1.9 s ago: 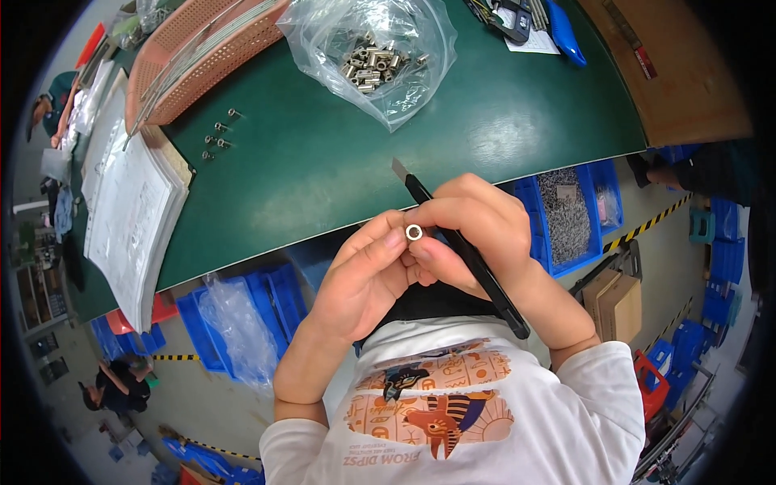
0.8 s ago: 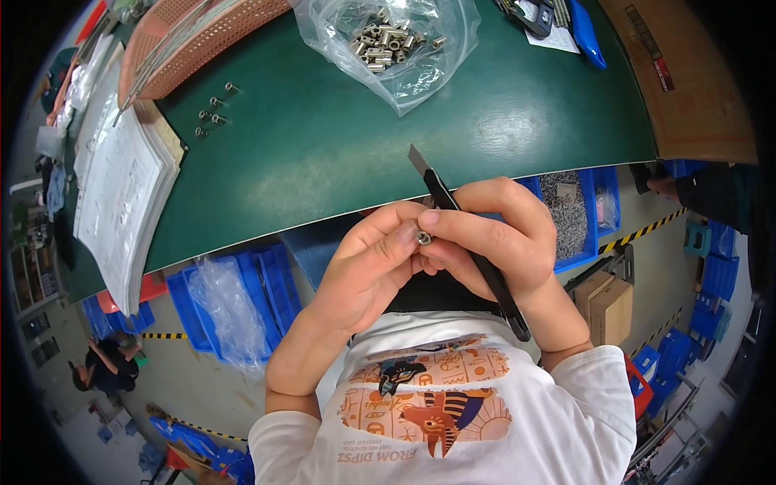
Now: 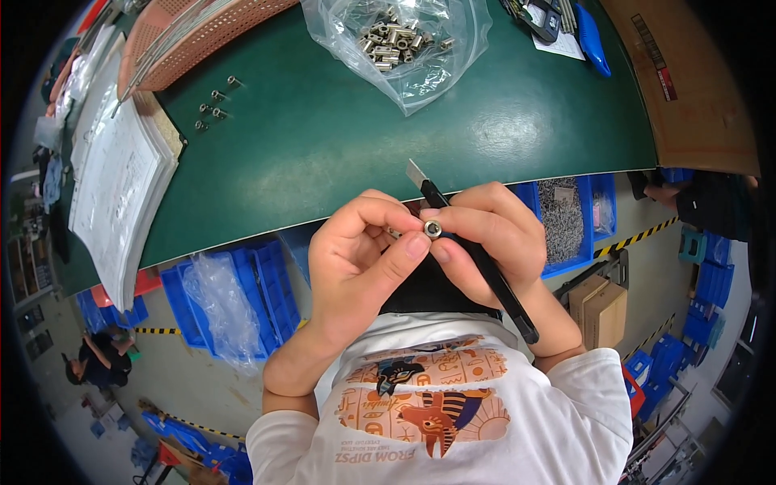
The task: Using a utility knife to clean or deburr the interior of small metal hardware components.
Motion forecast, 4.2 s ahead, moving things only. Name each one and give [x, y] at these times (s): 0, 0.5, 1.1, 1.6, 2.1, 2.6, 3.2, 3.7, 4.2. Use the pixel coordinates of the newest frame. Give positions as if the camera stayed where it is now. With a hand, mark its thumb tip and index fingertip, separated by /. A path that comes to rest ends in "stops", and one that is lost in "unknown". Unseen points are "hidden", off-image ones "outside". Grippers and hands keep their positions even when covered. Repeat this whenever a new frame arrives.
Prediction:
black utility knife: [474, 250] [470, 251] [476, 237] [477, 251] [477, 255] [486, 250] [508, 220] [504, 233] [525, 278]
small metal sleeve: [433, 229] [432, 246] [421, 228] [431, 245] [431, 256] [438, 233] [463, 194] [445, 211] [427, 222]
left hand: [419, 240]/[413, 226] [431, 262]/[410, 240] [421, 248]/[416, 217] [424, 255]/[419, 234] [422, 248]/[430, 239] [417, 238]/[424, 224] [444, 200]/[443, 176] [437, 234]/[431, 203] [425, 242]/[415, 213]
right hand: [430, 240]/[433, 212] [430, 242]/[421, 217] [426, 230]/[438, 204] [428, 242]/[437, 225] [438, 239]/[442, 234] [435, 244]/[444, 214] [467, 199]/[471, 172] [456, 217]/[463, 193] [488, 303]/[486, 267]

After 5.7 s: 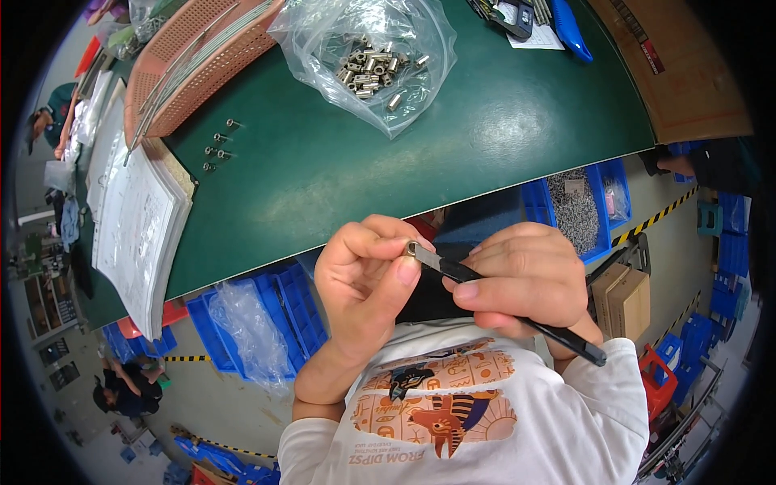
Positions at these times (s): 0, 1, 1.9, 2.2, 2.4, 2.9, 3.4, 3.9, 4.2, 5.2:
right hand: [462, 322]/[458, 290] [472, 312]/[466, 292] [472, 316]/[464, 290] [465, 309]/[456, 290] [470, 316]/[461, 295] [478, 313]/[468, 295] [473, 306]/[464, 288] [479, 312]/[469, 294] [463, 302]/[458, 287] [469, 301]/[462, 288]

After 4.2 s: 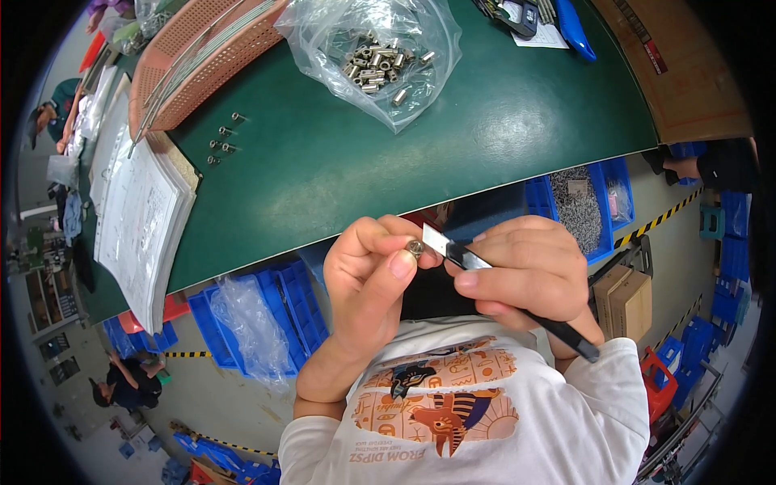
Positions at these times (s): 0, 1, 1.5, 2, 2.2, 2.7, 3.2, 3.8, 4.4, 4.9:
black utility knife: [512, 290] [519, 294] [523, 293] [522, 296] [522, 294] [539, 286] [517, 306] [513, 324] [512, 323] [501, 324]
right hand: [467, 296]/[462, 280] [473, 295]/[466, 282] [482, 298]/[472, 286] [481, 300]/[470, 288] [478, 297]/[470, 287] [489, 297]/[494, 270] [463, 315]/[456, 290] [464, 307]/[463, 302] [466, 300]/[467, 302] [460, 303]/[464, 302]

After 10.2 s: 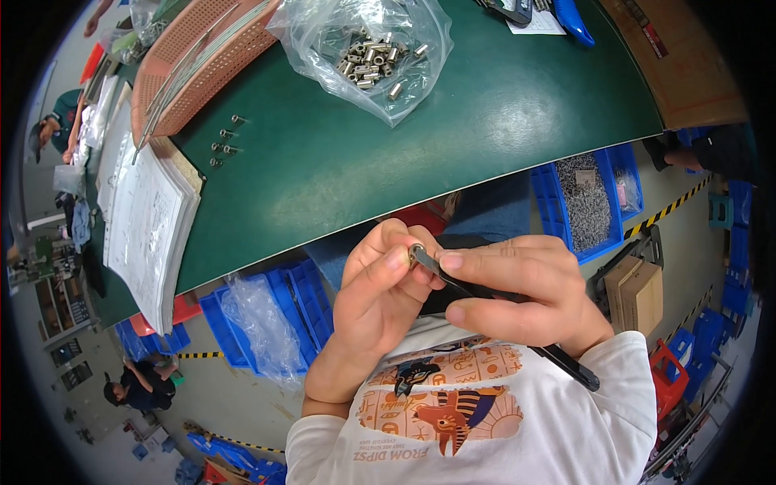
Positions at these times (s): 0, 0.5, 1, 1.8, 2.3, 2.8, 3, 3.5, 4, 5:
black utility knife: [507, 319] [504, 317] [505, 320] [505, 322] [505, 317] [502, 322] [500, 321] [514, 315] [494, 289] [505, 187]
left hand: [397, 249]/[405, 250] [394, 255]/[405, 252] [400, 266]/[402, 252] unknown
right hand: [465, 299]/[462, 297] [461, 299]/[456, 296] [472, 298]/[457, 304] [465, 305]/[458, 307] [463, 295]/[461, 294] [462, 303]/[461, 305] [462, 303]/[461, 304] [471, 303]/[465, 300] [447, 263]/[438, 241] [460, 168]/[450, 157]

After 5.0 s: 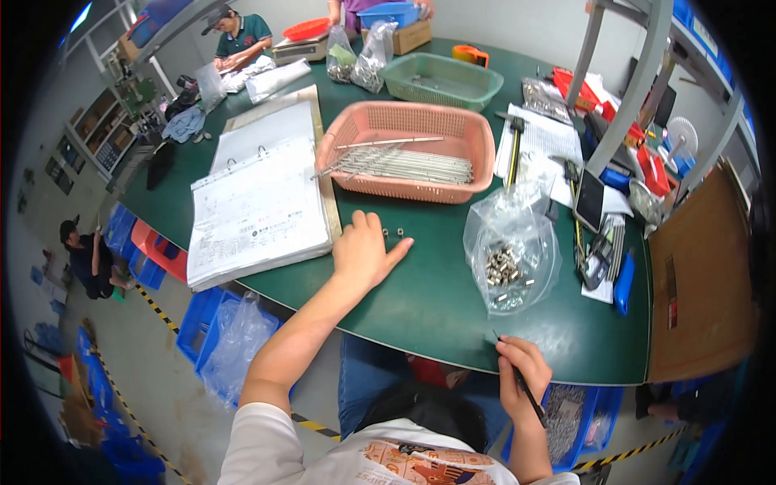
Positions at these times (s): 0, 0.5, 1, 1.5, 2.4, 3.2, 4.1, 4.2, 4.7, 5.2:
black utility knife: [521, 380] [514, 380] [558, 374] [558, 399] [505, 416] [488, 432] [476, 435] stops
left hand: [405, 242]/[370, 231] [392, 215]/[377, 214] [398, 221]/[383, 212] [494, 293]/[495, 285] [441, 382]/[442, 369] [444, 398]/[437, 376] [440, 394]/[435, 378] stops
right hand: [501, 355]/[502, 346] [498, 351]/[498, 342] [539, 348]/[539, 336] [544, 372]/[549, 358] [477, 413]/[493, 386] [463, 421]/[473, 400] [456, 420]/[462, 402] [456, 422]/[463, 403] [453, 423]/[461, 405] [459, 419]/[462, 401]

